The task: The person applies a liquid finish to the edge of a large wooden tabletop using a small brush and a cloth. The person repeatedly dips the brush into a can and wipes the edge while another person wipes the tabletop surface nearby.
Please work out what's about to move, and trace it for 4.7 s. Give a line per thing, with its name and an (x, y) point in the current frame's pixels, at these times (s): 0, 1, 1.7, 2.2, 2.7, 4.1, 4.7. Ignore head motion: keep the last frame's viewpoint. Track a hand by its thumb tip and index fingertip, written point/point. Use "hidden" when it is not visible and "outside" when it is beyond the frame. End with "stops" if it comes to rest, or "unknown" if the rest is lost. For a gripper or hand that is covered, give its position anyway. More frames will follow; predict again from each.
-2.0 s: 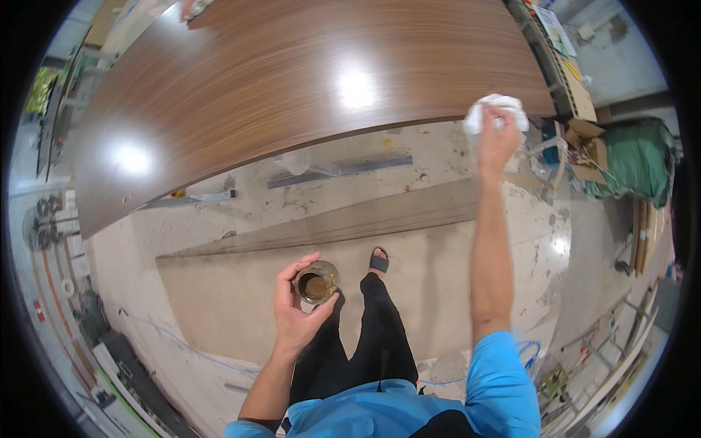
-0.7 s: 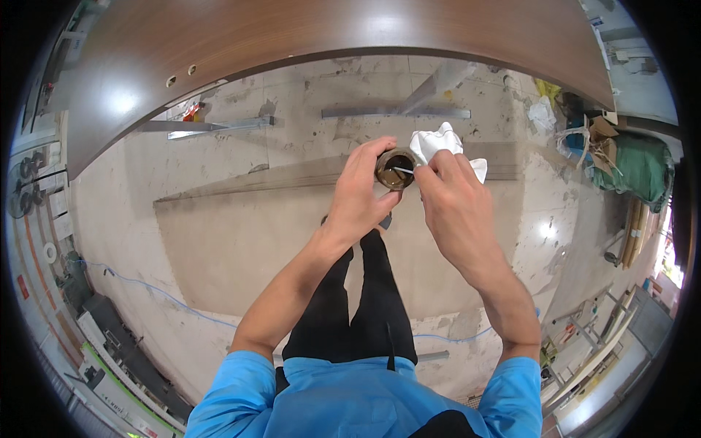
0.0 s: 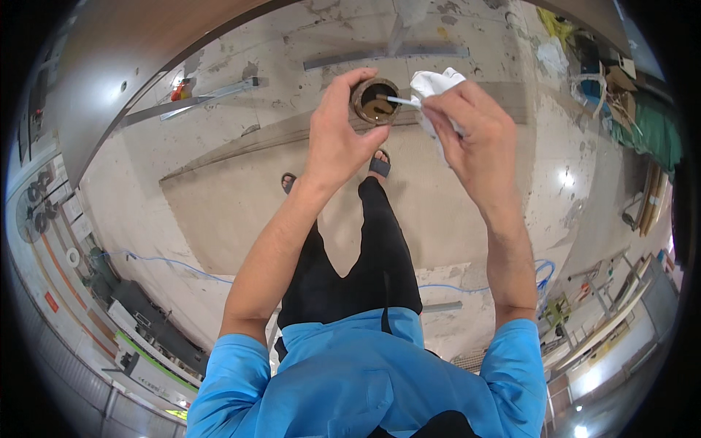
small glass jar of brown finish: (376, 102) (311, 119) (324, 152) (321, 157) (317, 160) (290, 175) (261, 198)
small thin brush: (403, 102) (470, 31) (474, 24) (476, 7) (504, 8) outside (304, 18)
stained white cloth: (436, 94) (459, 58) (453, 31) (461, 32) (481, 44) (404, 36) (329, 61)
left hand: (380, 122)/(370, 75) (329, 135)/(311, 93) (338, 170)/(321, 126) (339, 174)/(319, 131) (334, 177)/(313, 134) (309, 190)/(284, 152) (282, 208)/(253, 175)
right hand: (436, 117)/(434, 110) (469, 40)/(472, 38) (462, 11)/(463, 7) (477, 11)/(479, 8) (498, 15)/(500, 14) (404, 5)/(408, 1) (317, 27)/(318, 19)

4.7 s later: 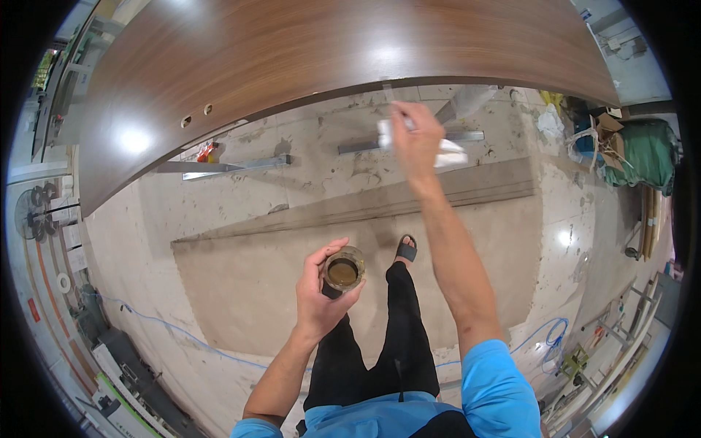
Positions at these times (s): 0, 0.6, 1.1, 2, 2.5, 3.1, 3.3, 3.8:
small glass jar of brown finish: (343, 269) (309, 274) (286, 280) (295, 272) (294, 269) (293, 269) (294, 269) (285, 272)
small thin brush: (391, 99) (313, 109) (322, 106) (335, 102) (340, 101) (336, 102) (335, 102) (298, 116)
stained white cloth: (411, 142) (325, 146) (319, 149) (340, 154) (344, 152) (341, 151) (340, 152) (297, 155)
left hand: (363, 280)/(337, 246) (329, 285)/(299, 254) (306, 289)/(275, 260) (314, 282)/(283, 252) (315, 282)/(284, 249) (313, 282)/(281, 249) (314, 281)/(283, 250) (305, 283)/(274, 253)
right hand: (403, 109)/(403, 101) (326, 120)/(327, 113) (328, 121)/(330, 114) (341, 112)/(344, 110) (346, 112)/(349, 109) (347, 116)/(348, 112) (341, 117)/(343, 113) (307, 129)/(309, 123)

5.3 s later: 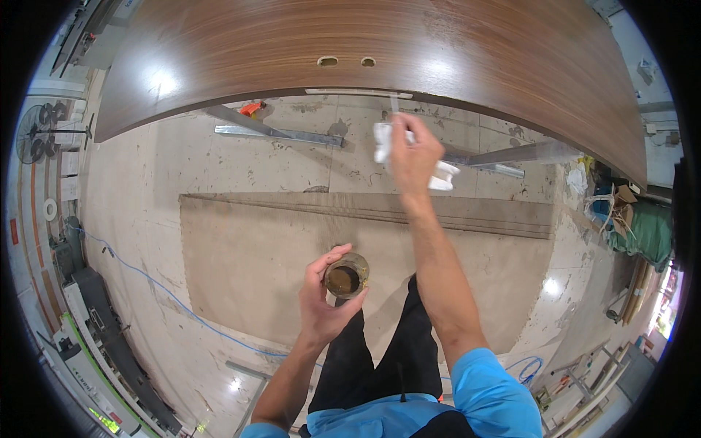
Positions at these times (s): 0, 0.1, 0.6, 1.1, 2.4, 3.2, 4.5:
small glass jar of brown finish: (345, 277) (341, 277) (311, 275) (262, 270) (302, 272) (337, 269) (383, 280)
small thin brush: (395, 107) (370, 103) (361, 107) (338, 108) (324, 108) (441, 118) (593, 142)
stained white cloth: (400, 151) (358, 141) (336, 147) (307, 152) (308, 150) (433, 162) (583, 153)
left hand: (366, 290)/(338, 254) (361, 291)/(332, 254) (332, 291)/(300, 253) (284, 286)/(250, 249) (323, 290)/(294, 248) (355, 289)/(334, 245) (393, 300)/(383, 251)
right hand: (401, 119)/(399, 116) (379, 118)/(379, 115) (365, 119)/(365, 115) (335, 120)/(335, 115) (334, 118)/(334, 117) (454, 132)/(451, 130) (599, 154)/(598, 153)

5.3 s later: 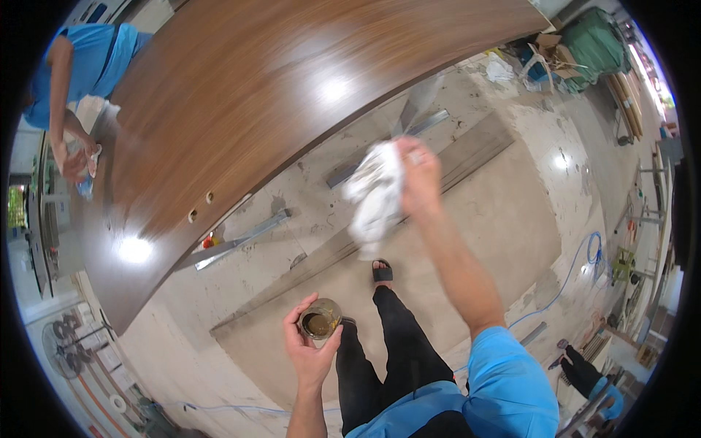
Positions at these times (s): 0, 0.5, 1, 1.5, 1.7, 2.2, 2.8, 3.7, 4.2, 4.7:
small glass jar of brown finish: (320, 320) (303, 331) (291, 356) (286, 362) (282, 370) (280, 351) (297, 296) (286, 244) (244, 243) (253, 281)
small thin brush: (399, 65) (370, 78) (270, 180) (201, 276) (186, 302) (251, 183) (465, 116) (366, 176) (266, 246) (249, 295)
stained white cloth: (376, 197) (384, 98) (258, 281) (244, 211) (201, 323) (265, 203) (457, 136) (378, 188) (303, 221) (263, 278)
left hand: (341, 329)/(304, 303) (325, 340)/(289, 316) (313, 363)/(276, 343) (309, 368)/(273, 350) (303, 375)/(267, 359) (300, 360)/(266, 338) (321, 307)/(283, 276) (309, 252)/(272, 220) (268, 259)/(222, 219) (274, 297)/(225, 257)
right hand: (399, 139)/(397, 137) (374, 84)/(375, 80) (249, 250)/(247, 247) (220, 218)/(221, 215) (193, 300)/(196, 298) (258, 192)/(260, 187) (466, 124)/(464, 123) (384, 180)/(379, 170) (322, 247)/(297, 241) (288, 304)/(270, 298)

